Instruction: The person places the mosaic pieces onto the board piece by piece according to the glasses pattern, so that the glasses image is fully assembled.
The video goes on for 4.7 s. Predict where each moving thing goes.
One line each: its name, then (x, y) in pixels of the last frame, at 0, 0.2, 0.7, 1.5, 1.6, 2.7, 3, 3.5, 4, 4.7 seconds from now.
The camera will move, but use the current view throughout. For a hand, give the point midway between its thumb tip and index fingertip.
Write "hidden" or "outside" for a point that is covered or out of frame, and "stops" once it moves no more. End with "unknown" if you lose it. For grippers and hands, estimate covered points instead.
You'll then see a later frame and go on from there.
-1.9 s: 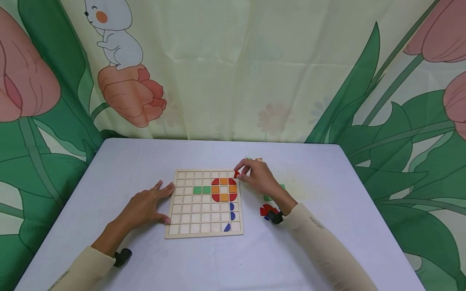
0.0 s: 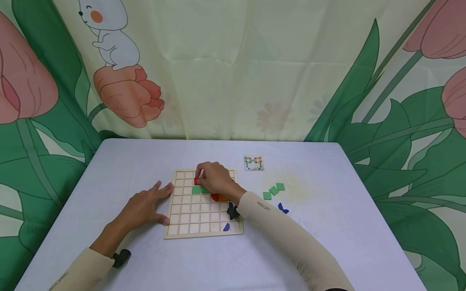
green square mosaic piece: (267, 196) (267, 196) (267, 196) (267, 196) (267, 196) hidden hidden (266, 195) (265, 197) (245, 195)
right hand: (198, 181) (198, 181) (198, 183) (213, 186) (215, 186) (250, 190) (261, 192) (269, 196) (268, 198) (248, 196)

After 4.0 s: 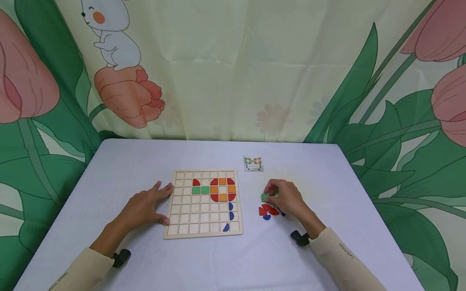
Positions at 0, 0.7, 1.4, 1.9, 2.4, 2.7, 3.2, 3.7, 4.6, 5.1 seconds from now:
green square mosaic piece: (264, 197) (245, 195) (225, 192) (212, 191) (200, 188) (193, 187) (187, 182) stops
right hand: (267, 198) (248, 196) (229, 193) (216, 191) (203, 188) (197, 186) (189, 182) (189, 181) (192, 181) (200, 180)

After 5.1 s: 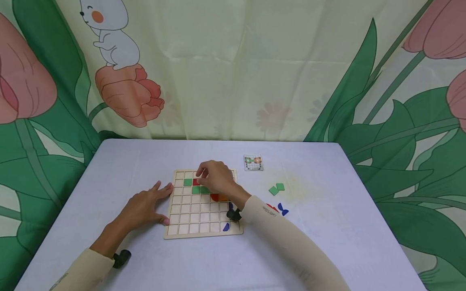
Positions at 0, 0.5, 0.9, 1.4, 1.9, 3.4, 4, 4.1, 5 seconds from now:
red quarter-circle mosaic piece: hidden hidden hidden (267, 208) (267, 208) (267, 208) (264, 205) (261, 203) (234, 188)
right hand: (199, 180) (216, 177) (230, 178) (247, 179) (262, 180) (269, 208) (266, 206) (263, 205) (236, 190)

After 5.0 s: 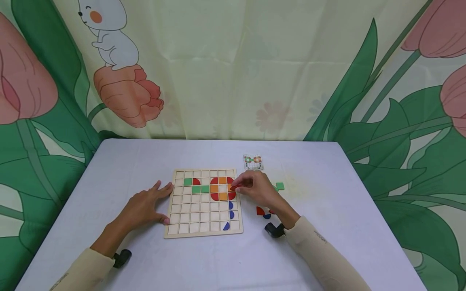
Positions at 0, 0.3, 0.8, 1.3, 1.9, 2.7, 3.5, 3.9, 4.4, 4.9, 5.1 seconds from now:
red quarter-circle mosaic piece: (234, 188) (222, 185) (206, 183) (194, 181) (181, 181) stops
right hand: (235, 189) (225, 186) (209, 184) (196, 180) (183, 180) (181, 182) (189, 183) (200, 187) (214, 192) (235, 191) (244, 189)

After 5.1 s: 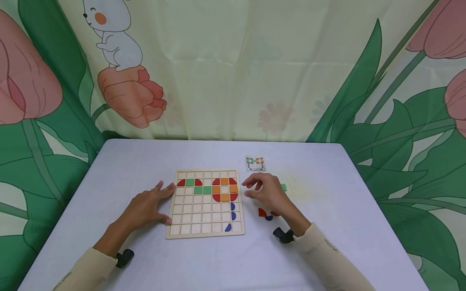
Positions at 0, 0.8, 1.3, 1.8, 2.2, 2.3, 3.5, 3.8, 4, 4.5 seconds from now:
green square mosaic piece: (276, 191) (276, 191) (275, 191) (275, 195) (266, 197) (261, 197) (208, 192) (200, 191) (195, 190) (184, 189)
right hand: (246, 190) (273, 188) (277, 192) (276, 195) (270, 197) (264, 197) (211, 194) (202, 191) (196, 190) (185, 189)

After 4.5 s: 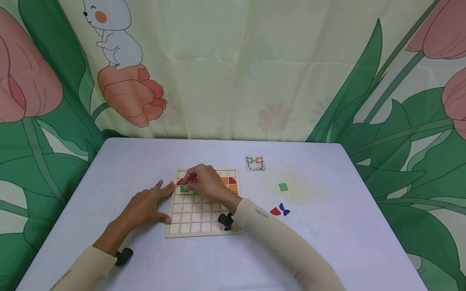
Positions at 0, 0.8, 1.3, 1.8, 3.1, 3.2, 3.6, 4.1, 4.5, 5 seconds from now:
right hand: (184, 188) (180, 188) (182, 189) (190, 188) (241, 194) (245, 195) (260, 199) (272, 206) (276, 211) (277, 214)

